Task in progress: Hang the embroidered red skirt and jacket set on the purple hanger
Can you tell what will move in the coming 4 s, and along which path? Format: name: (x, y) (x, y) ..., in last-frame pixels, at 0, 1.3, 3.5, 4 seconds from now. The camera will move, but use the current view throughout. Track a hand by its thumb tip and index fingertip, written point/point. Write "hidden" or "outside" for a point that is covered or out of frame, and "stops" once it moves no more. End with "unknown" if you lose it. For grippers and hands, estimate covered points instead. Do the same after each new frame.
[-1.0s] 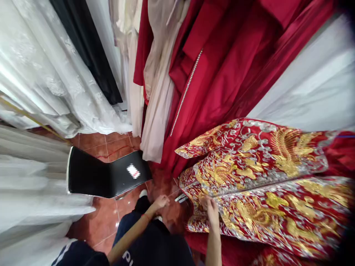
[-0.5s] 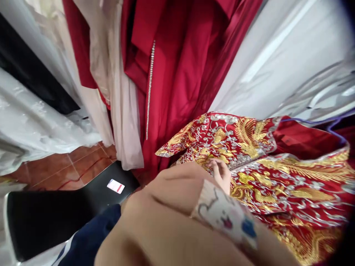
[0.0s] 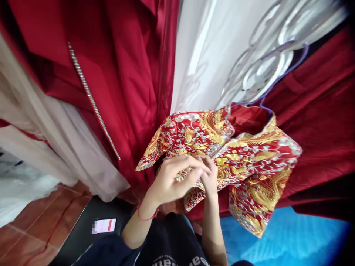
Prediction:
red and gold embroidered jacket: (230, 155) (250, 152) (216, 152) (206, 151)
left hand: (196, 170)/(204, 172) (237, 140)/(232, 136) (201, 160)/(193, 159) (189, 179)/(185, 183)
right hand: (198, 158)/(195, 158) (228, 145)/(226, 140) (189, 180)/(190, 184) (191, 180)/(186, 186)

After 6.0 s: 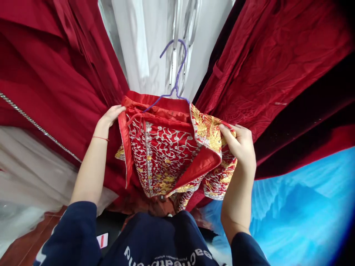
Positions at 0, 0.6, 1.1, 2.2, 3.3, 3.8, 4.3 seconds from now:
red and gold embroidered jacket: (194, 151) (216, 185) (195, 198) outside hidden hidden hidden
red embroidered skirt: (161, 151) (166, 150) (174, 153) (163, 178) stops
right hand: (220, 124)/(220, 136) (254, 146)/(262, 164) (193, 180)/(197, 189) (183, 186)/(189, 172) (105, 209)/(99, 207) outside/(57, 265) unknown

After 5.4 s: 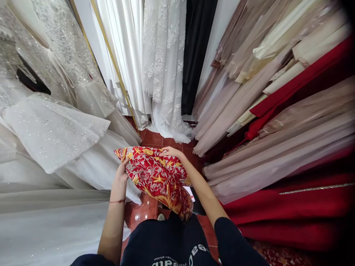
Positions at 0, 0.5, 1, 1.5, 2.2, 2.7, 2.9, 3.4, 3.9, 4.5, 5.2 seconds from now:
red and gold embroidered jacket: (158, 177) (155, 180) (163, 181) (198, 191) hidden hidden hidden hidden hidden hidden hidden
right hand: (159, 154)/(160, 154) (159, 165)/(161, 163) (170, 172)/(169, 168) outside unknown

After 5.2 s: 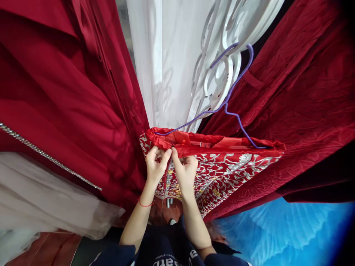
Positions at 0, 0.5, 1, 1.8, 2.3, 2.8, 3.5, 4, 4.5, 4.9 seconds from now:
red embroidered skirt: (202, 168) (204, 168) (203, 165) (206, 166) (205, 167) (203, 168) (193, 171) (200, 181) (207, 199) (205, 204)
left hand: (171, 149)/(167, 155) (165, 155)/(158, 166) (156, 157)/(148, 144) (169, 145)/(173, 143) (166, 144)/(169, 142) (159, 135)/(142, 124) (140, 128)/(140, 130) (159, 136)/(158, 138) (176, 160)/(170, 155) (169, 165)/(167, 163)
right hand: (171, 149)/(176, 163) (181, 158)/(188, 167) (185, 163)/(186, 164) (171, 152)/(173, 162) unknown

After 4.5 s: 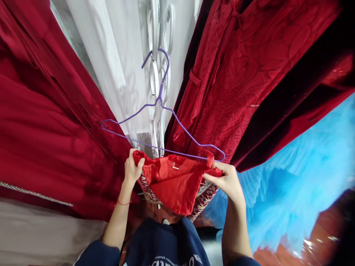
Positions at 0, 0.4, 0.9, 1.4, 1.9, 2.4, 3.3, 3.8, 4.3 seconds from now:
red embroidered skirt: (175, 185) (177, 190) (175, 202) (178, 232) outside outside outside (157, 252) (164, 229)
left hand: (144, 156)/(140, 153) (141, 162)/(140, 161) (135, 166)/(129, 167) (154, 242)/(152, 228) outside unknown
right hand: (201, 171)/(214, 177) (198, 166)/(201, 163) (197, 194)/(206, 199) (191, 216)/(201, 217) (182, 259)/(198, 259) outside outside/(176, 237) (173, 213)/(173, 214) (196, 207)/(189, 193)

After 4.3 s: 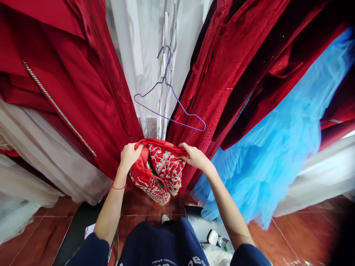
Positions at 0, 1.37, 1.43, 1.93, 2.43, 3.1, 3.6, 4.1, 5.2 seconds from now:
red embroidered skirt: (158, 170) (166, 167) (166, 167) (167, 169) (167, 172) (154, 169) (116, 157) (87, 171) outside
left hand: (142, 144)/(141, 150) (157, 137)/(158, 135) (159, 137)/(159, 135) (167, 140)/(166, 135) (164, 139)/(163, 136) (138, 136)/(135, 143) (101, 151)/(94, 140) (51, 152)/(48, 148) unknown
right hand: (182, 157)/(179, 149) (189, 153)/(185, 139) (184, 155)/(183, 139) (175, 156)/(175, 144) (175, 160)/(173, 154) (162, 164)/(163, 152) (116, 113)/(117, 107) unknown

